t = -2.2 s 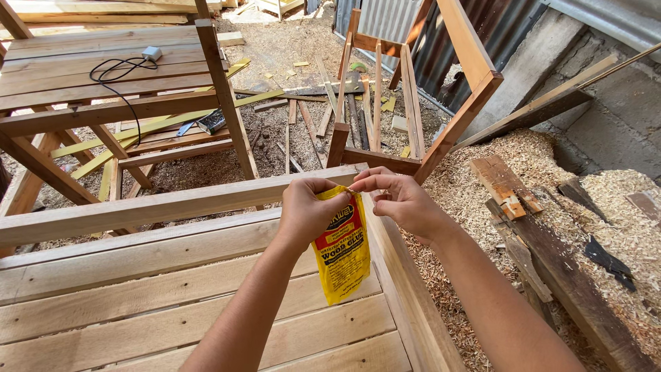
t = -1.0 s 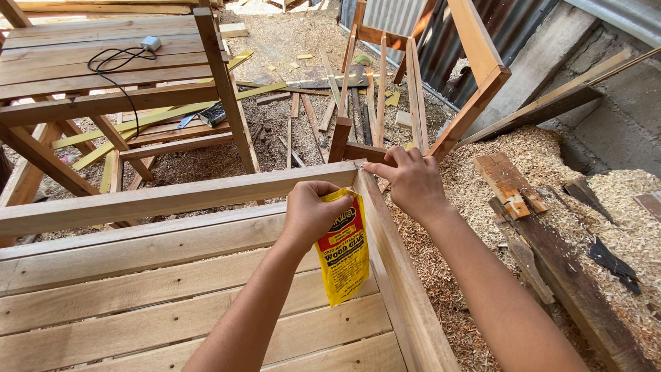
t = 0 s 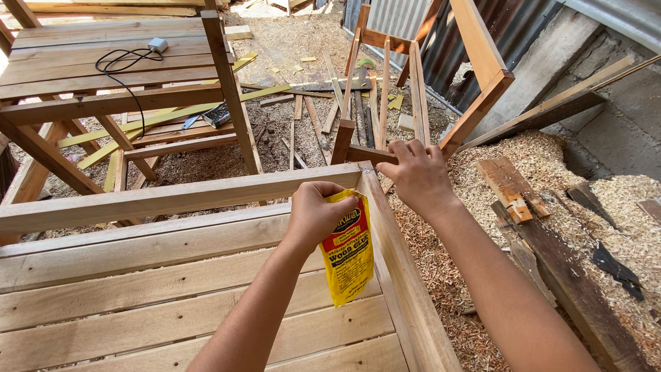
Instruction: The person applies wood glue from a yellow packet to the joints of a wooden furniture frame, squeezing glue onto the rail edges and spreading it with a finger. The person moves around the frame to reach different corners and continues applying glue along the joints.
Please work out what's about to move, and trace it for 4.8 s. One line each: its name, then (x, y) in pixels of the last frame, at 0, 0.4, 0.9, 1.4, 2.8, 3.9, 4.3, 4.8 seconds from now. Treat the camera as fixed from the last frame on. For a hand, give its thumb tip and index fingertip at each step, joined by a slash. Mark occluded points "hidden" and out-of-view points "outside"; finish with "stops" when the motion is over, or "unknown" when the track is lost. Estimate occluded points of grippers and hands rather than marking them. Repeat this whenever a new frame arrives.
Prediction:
left hand: (355, 199)/(348, 199) (351, 199)/(347, 200) (354, 199)/(348, 199) (351, 198)/(346, 200) (354, 198)/(348, 200) (351, 200)/(344, 202) (351, 200)/(346, 202) (341, 200)/(337, 201)
right hand: (395, 166)/(380, 168) (396, 174)/(374, 171) (387, 172)/(366, 171) (394, 174)/(369, 174) (395, 174)/(374, 173) (413, 187)/(383, 167) (412, 185)/(372, 160) (395, 176)/(356, 156)

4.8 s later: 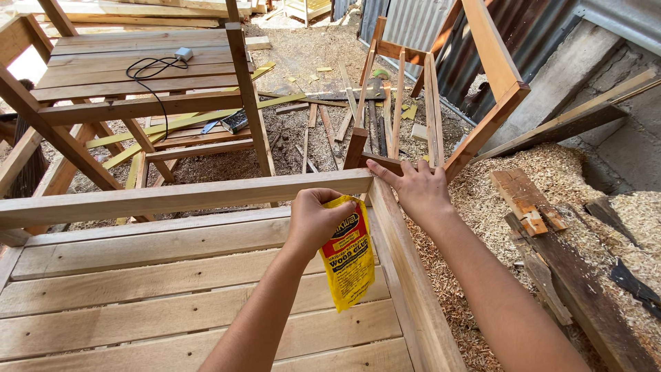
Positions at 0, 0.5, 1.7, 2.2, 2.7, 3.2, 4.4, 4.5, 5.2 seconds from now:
yellow wood glue packet: (347, 254) (344, 258) (345, 259) (348, 266) (344, 276) (311, 266) (106, 302) (96, 306) (54, 321)
left hand: (352, 203)/(348, 204) (351, 207)/(346, 208) (351, 207)/(348, 207) (353, 213)/(350, 214) (353, 223)/(351, 223) (314, 210)/(311, 211) (80, 245)/(90, 244) (71, 248)/(78, 245) (29, 259)/(38, 257)
right hand: (406, 182)/(368, 161) (417, 198)/(381, 164) (442, 199)/(412, 172) (427, 193)/(400, 172) (405, 199)/(376, 179) (327, 202)/(307, 185) (91, 242)/(88, 238) (81, 251)/(74, 243) (63, 260)/(34, 241)

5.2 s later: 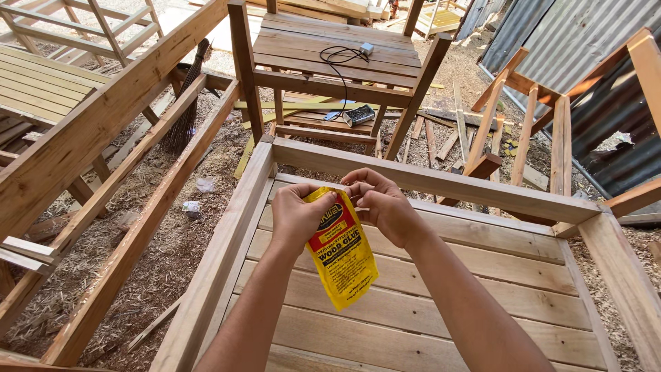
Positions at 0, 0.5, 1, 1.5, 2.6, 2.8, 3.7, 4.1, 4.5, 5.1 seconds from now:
yellow wood glue packet: (340, 248) (318, 244) (306, 233) (297, 227) (299, 222) (299, 222) (300, 223) (300, 227) (303, 226) (316, 233)
left hand: (334, 194)/(328, 194) (308, 195)/(302, 194) (293, 186)/(288, 188) (286, 180)/(280, 182) (289, 177)/(284, 178) (291, 177)/(286, 178) (290, 178)/(283, 179) (287, 180)/(280, 181) (292, 180)/(283, 183) (294, 192)/(295, 191)
right hand: (360, 203)/(344, 182) (315, 155)/(299, 148) (291, 151)/(271, 143) (293, 149)/(268, 140) (287, 163)/(260, 141) (295, 167)/(261, 144) (296, 156)/(264, 136) (292, 158)/(265, 139) (316, 167)/(298, 133) (307, 195)/(312, 162)

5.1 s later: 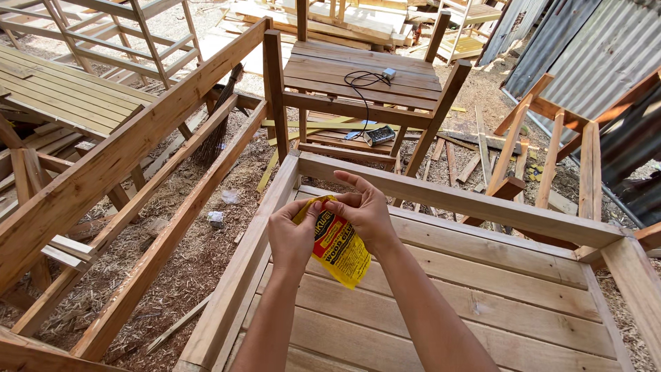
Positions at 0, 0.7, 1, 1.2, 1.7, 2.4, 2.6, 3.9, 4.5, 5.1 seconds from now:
yellow wood glue packet: (336, 241) (334, 237) (332, 238) (334, 246) (330, 251) (324, 255) (322, 247) (315, 235) stops
left hand: (318, 201)/(318, 201) (320, 199)/(318, 201) (320, 199)/(318, 199) (321, 202)/(318, 202) (326, 209)/(319, 210) (324, 208)/(318, 209) (318, 204)/(311, 203) (315, 194)/(308, 194) stops
right hand: (329, 204)/(335, 175) (329, 204)/(332, 175) (334, 204)/(331, 182) (335, 209)/(331, 190) (333, 215)/(327, 199) (340, 216)/(330, 203) (342, 186)/(325, 170) (320, 173)/(301, 150) stops

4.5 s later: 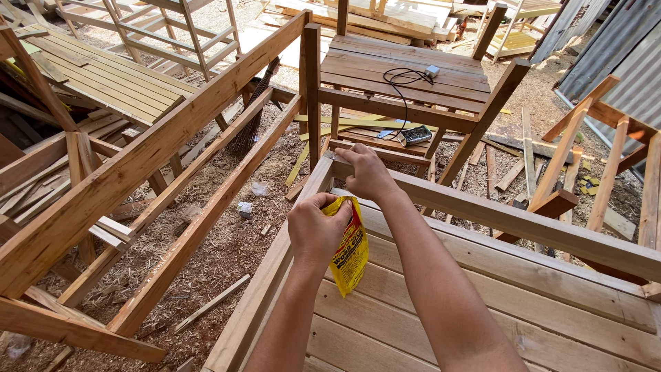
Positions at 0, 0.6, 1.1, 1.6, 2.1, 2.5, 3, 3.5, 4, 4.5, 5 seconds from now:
right hand: (355, 177)/(337, 149) (356, 180)/(335, 154) (355, 179)/(335, 148) (354, 178)/(334, 157) (354, 180)/(328, 160) (354, 176)/(331, 150) (354, 169)/(338, 154) (366, 192)/(359, 169) (356, 206)/(350, 193) (356, 207)/(350, 196) (358, 216)/(352, 200)

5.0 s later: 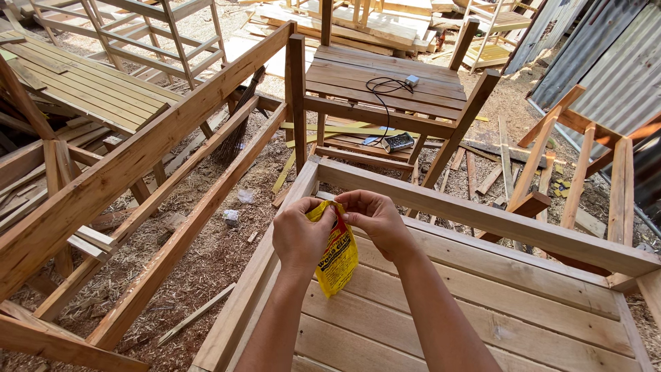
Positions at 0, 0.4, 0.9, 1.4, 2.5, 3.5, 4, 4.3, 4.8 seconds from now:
right hand: (342, 216)/(336, 200) (356, 218)/(333, 202) (338, 175)/(320, 159) (337, 179)/(317, 162) (338, 180)/(313, 161) (333, 174)/(314, 162) (338, 176)/(314, 158) (338, 173)/(318, 149) (344, 176)/(324, 162)

